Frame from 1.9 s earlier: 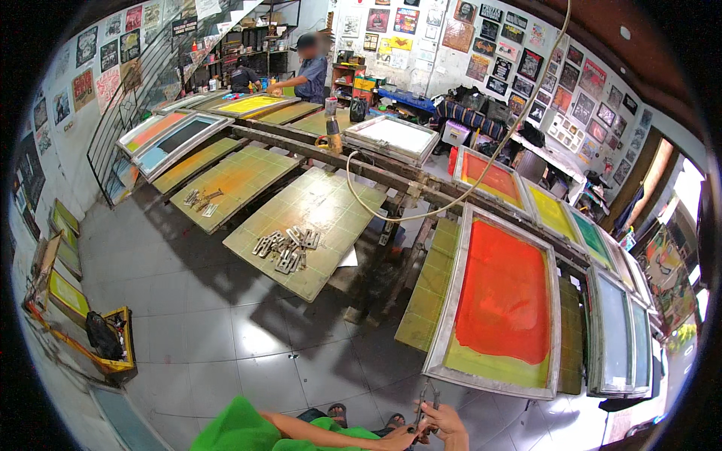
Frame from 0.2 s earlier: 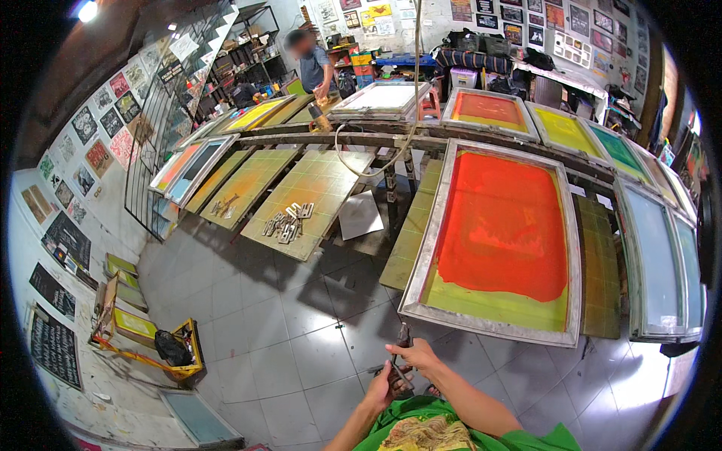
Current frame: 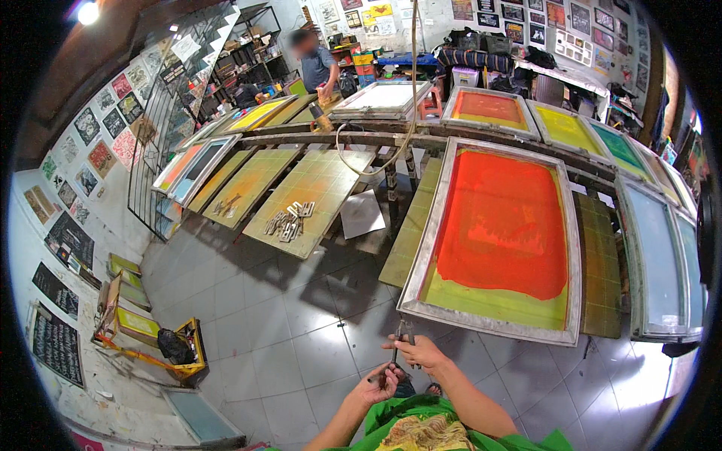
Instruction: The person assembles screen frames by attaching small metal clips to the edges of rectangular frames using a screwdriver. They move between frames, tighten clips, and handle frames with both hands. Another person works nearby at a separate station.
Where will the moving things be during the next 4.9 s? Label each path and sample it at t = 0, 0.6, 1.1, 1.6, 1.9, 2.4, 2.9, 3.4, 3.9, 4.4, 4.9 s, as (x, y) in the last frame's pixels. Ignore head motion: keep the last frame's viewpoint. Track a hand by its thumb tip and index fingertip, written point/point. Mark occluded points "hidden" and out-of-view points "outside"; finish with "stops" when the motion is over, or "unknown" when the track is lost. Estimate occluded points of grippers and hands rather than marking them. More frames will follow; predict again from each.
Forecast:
dark Y-shaped socket wrench: (391, 363) (400, 364) (401, 367) (418, 380) (414, 378) (420, 375) (423, 372) (421, 375) (422, 379) stops
small silver spanner: (410, 336) (408, 335) (407, 347) (416, 359) (415, 361) (421, 359) (423, 357) (422, 360) (425, 361) stops
left hand: (388, 363)/(391, 368) (375, 374)/(377, 374) (390, 340)/(384, 336) (407, 326)/(400, 332) (392, 324)/(395, 335) (401, 328)/(403, 336) (399, 325)/(405, 335) (397, 328)/(407, 335) (396, 328)/(394, 336) (404, 326)/(405, 336) (400, 329)/(397, 337)
right hand: (395, 340)/(391, 347) (387, 339)/(392, 349) (391, 346)/(391, 354) (405, 363)/(404, 372) (403, 364)/(405, 376) (408, 364)/(406, 371) (414, 360)/(410, 367) (414, 363)/(411, 371) (416, 363)/(412, 371) (414, 366)/(411, 373) (417, 368)/(413, 376)

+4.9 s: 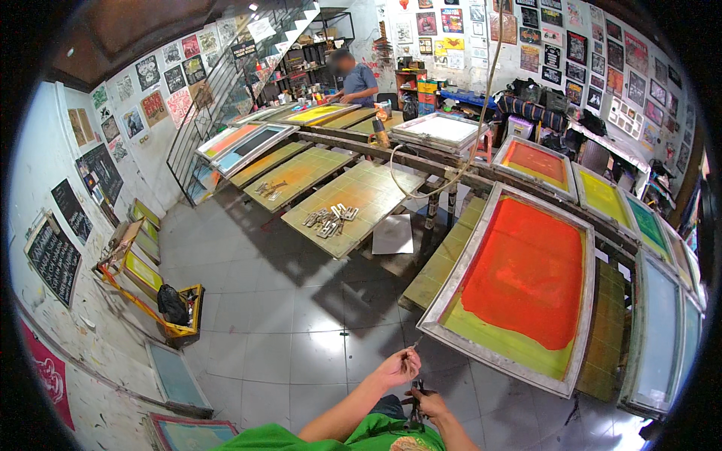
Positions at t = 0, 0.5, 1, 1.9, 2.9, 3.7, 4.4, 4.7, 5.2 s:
screen frame with orange-red and yellow-green mesh: (519, 282) (519, 282) (519, 282) (519, 282) (519, 282) (519, 282) (517, 278) (516, 283) (527, 298)
dark Y-shaped socket wrench: (416, 403) (422, 399) (403, 384) (361, 309) (373, 200) stops
small silver spanner: (422, 388) (425, 386) (404, 371) (367, 298) (374, 188) (362, 218) stops
small metal bolt: (414, 346) (356, 365) (330, 306) (313, 224) hidden hidden hidden hidden hidden
left hand: (410, 347)/(405, 354) (352, 357)/(361, 363) (334, 300)/(332, 302) (313, 226)/(311, 226) (259, 339)/(257, 343) (302, 265)/(304, 266) (445, 299)/(433, 308) (448, 294)/(435, 307) (394, 326)/(385, 318)
right hand: (413, 390)/(407, 397) (418, 381)/(410, 392) (395, 371)/(388, 381) (356, 298)/(359, 307) (364, 204)/(369, 196) (382, 254)/(389, 243) (582, 353)/(587, 363) (577, 348)/(585, 355) (562, 379)/(574, 386)

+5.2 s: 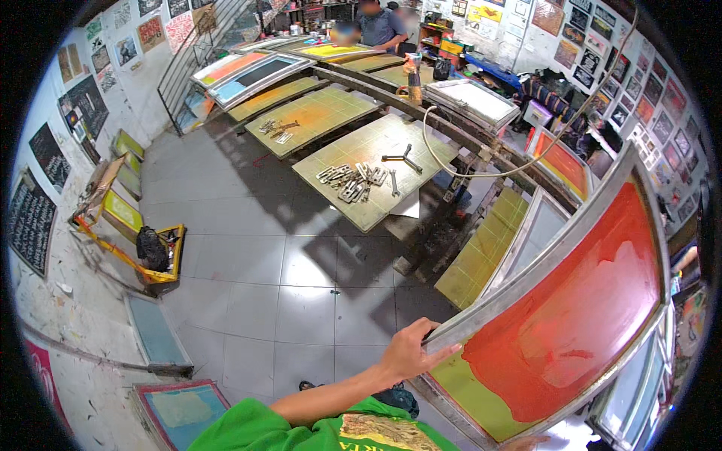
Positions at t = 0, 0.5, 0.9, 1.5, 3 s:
screen frame with orange-red and yellow-green mesh: (558, 321) (477, 336) (298, 153) (148, 156) (176, 79)
left hand: (456, 345)/(442, 329) (263, 344)/(262, 331) (173, 262)/(180, 271) (117, 246)/(127, 257) (141, 120)/(144, 128)
right hand: (557, 395)/(563, 401) (476, 426)/(486, 423) (393, 317)/(407, 312) (225, 160)/(231, 177) (199, 84)/(204, 86)

